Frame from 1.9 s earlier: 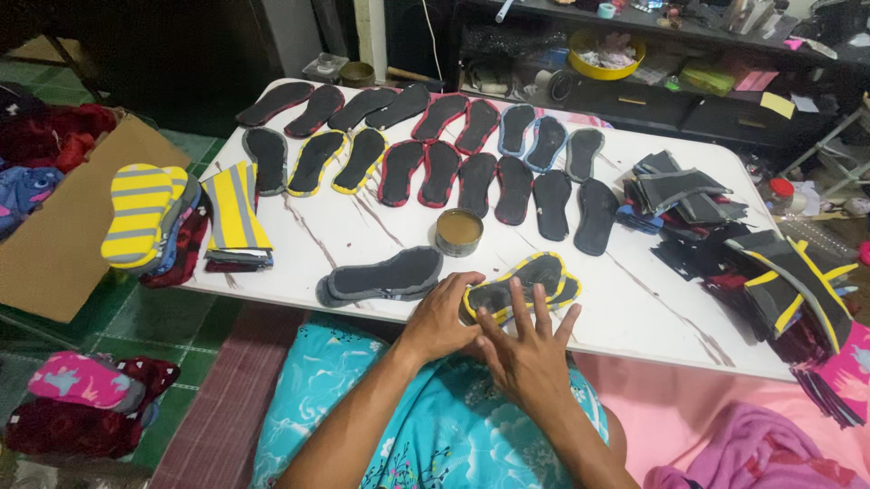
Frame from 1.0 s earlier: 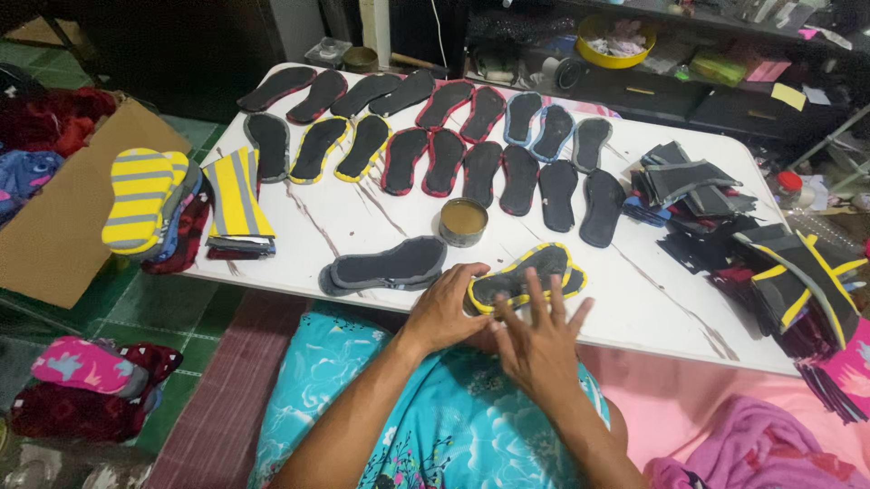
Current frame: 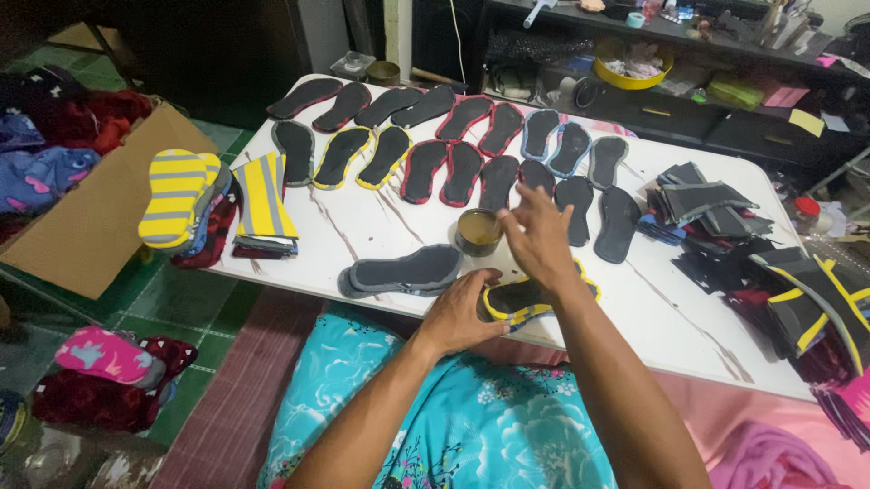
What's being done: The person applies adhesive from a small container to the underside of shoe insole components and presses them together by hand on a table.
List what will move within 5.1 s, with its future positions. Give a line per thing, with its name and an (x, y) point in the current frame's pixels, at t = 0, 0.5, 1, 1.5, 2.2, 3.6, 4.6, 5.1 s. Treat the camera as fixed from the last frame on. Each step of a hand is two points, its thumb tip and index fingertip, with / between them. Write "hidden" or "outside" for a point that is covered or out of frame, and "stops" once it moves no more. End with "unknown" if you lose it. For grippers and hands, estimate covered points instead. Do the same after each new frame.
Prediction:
right hand: (502, 217)/(504, 223) (516, 241)/(515, 236) (533, 321)/(537, 281) (537, 326)/(538, 300) (520, 329)/(518, 300) (546, 329)/(548, 308) (560, 267)/(567, 253) (568, 303)/(552, 308)

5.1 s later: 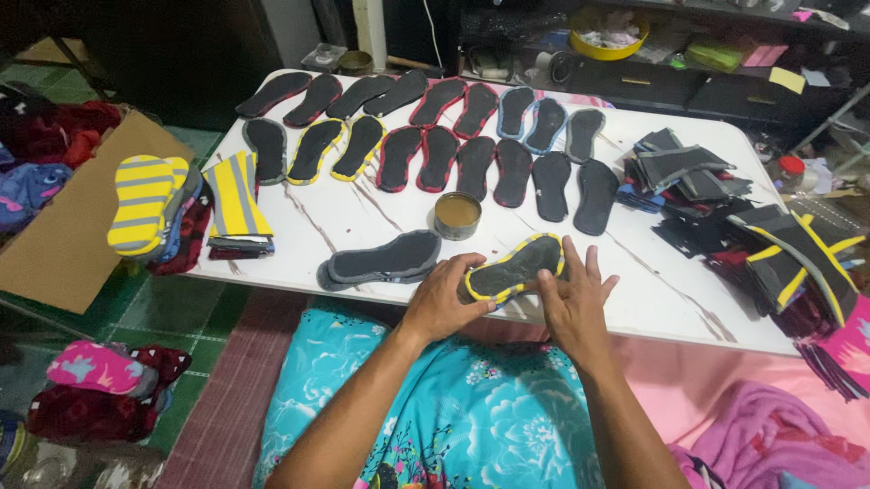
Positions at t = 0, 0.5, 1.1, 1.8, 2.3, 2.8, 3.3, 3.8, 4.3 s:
black insole with yellow striped edging: (515, 268) (602, 273) (677, 284) (693, 306) (700, 291) (697, 307) stops
black insole with yellow striped edging: (543, 277) (543, 277) (543, 277) (543, 277) (543, 277) (525, 277) (474, 277) (447, 277) (453, 274)
left hand: (492, 307)/(480, 260) (601, 318)/(589, 270) (716, 351)/(676, 294) (684, 327)/(684, 308) (666, 310)/(642, 313) (517, 310)/(504, 271) (455, 308)/(450, 279) (444, 306)/(438, 267) (445, 304)/(437, 266)
right hand: (540, 278)/(527, 285) (644, 278)/(627, 273) (711, 283)/(691, 286) (742, 297)/(720, 303) (719, 289)/(710, 280) (561, 256)/(569, 229) (516, 272)/(545, 231) (459, 238)/(466, 209) (443, 200)/(478, 186)

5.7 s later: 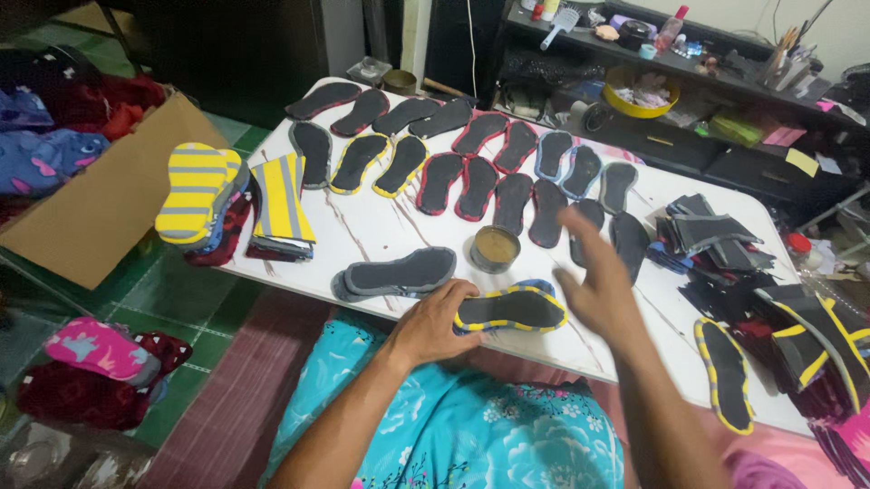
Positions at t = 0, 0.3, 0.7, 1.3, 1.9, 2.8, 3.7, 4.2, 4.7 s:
left hand: (481, 337)/(474, 294) (483, 335)/(475, 293) (489, 338)/(481, 297) (490, 343)/(478, 300) (483, 341)/(478, 298) (482, 335)/(473, 290) (478, 332)/(473, 285) (479, 333)/(472, 281) (476, 326)/(471, 272)
right hand: (559, 274)/(565, 219) (524, 326)/(546, 284) (529, 326)/(540, 296) (550, 318)/(558, 297) (528, 317)/(541, 286) (515, 325)/(526, 296) (490, 329)/(495, 301) (499, 324)/(495, 305) (484, 319)/(480, 294)

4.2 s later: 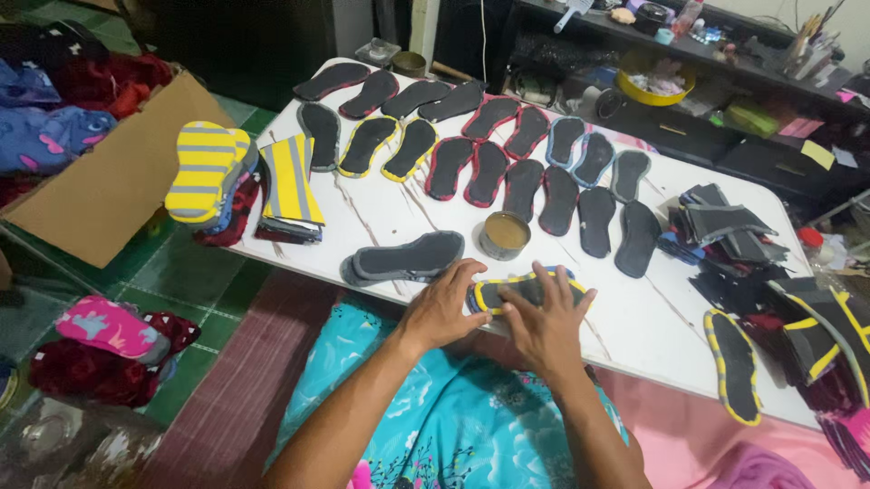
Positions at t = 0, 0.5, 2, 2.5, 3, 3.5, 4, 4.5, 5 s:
left hand: (488, 318)/(482, 266) (485, 311)/(481, 257) (491, 313)/(476, 249) (495, 327)/(489, 267) (480, 314)/(475, 265) stops
right hand: (508, 310)/(504, 292) (492, 305)/(489, 280) (486, 314)/(471, 290) (583, 301)/(561, 274) (553, 313)/(572, 276) (530, 302)/(564, 277) (579, 276)/(553, 272) (564, 321)/(563, 299) (562, 320)/(561, 290)

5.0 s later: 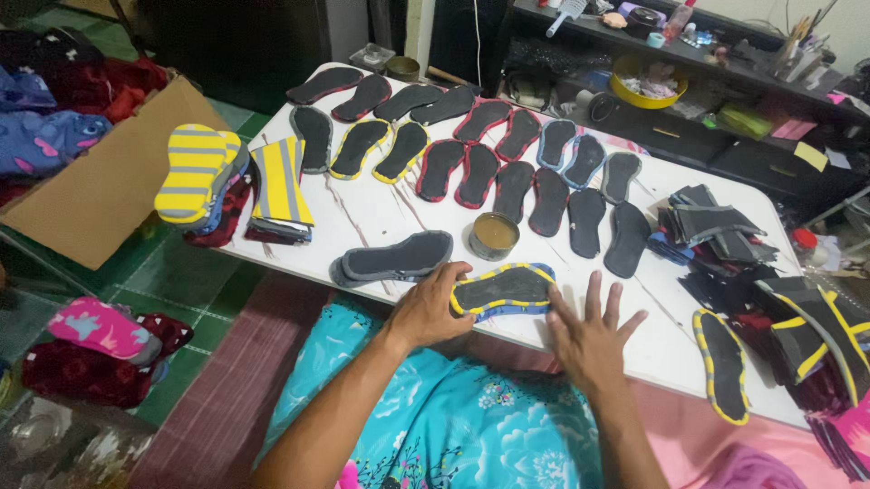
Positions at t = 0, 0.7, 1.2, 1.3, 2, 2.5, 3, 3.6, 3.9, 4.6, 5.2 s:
right hand: (552, 319)/(552, 289) (551, 324)/(548, 309) (554, 328)/(547, 306) (554, 330)/(547, 306) (550, 315)/(556, 284) (516, 332)/(526, 302) (520, 320)/(528, 294) (533, 325)/(557, 291) (518, 338)/(540, 305) (553, 310)/(556, 296) (556, 302)/(561, 279)

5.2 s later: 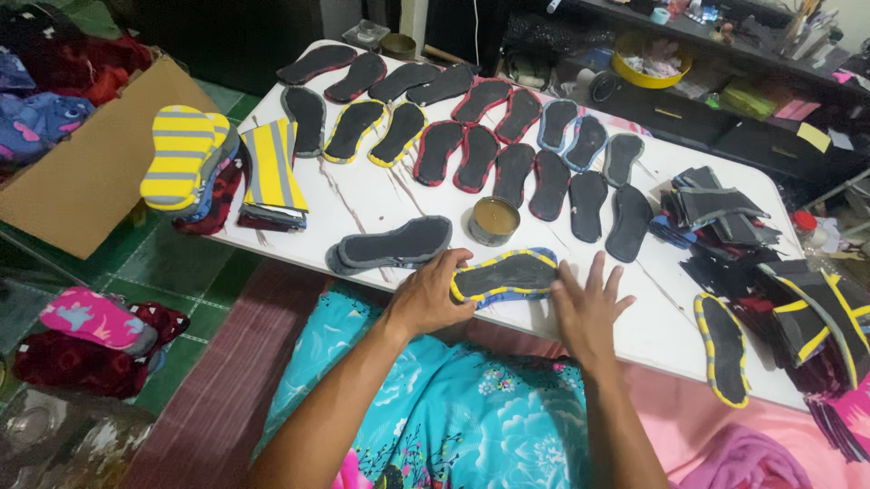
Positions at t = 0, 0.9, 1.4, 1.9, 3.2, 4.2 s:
right hand: (555, 288)/(561, 265) (527, 296)/(523, 287) (485, 227)/(496, 199) (506, 197)/(519, 168) (516, 308)/(547, 265) (529, 301)/(531, 279)

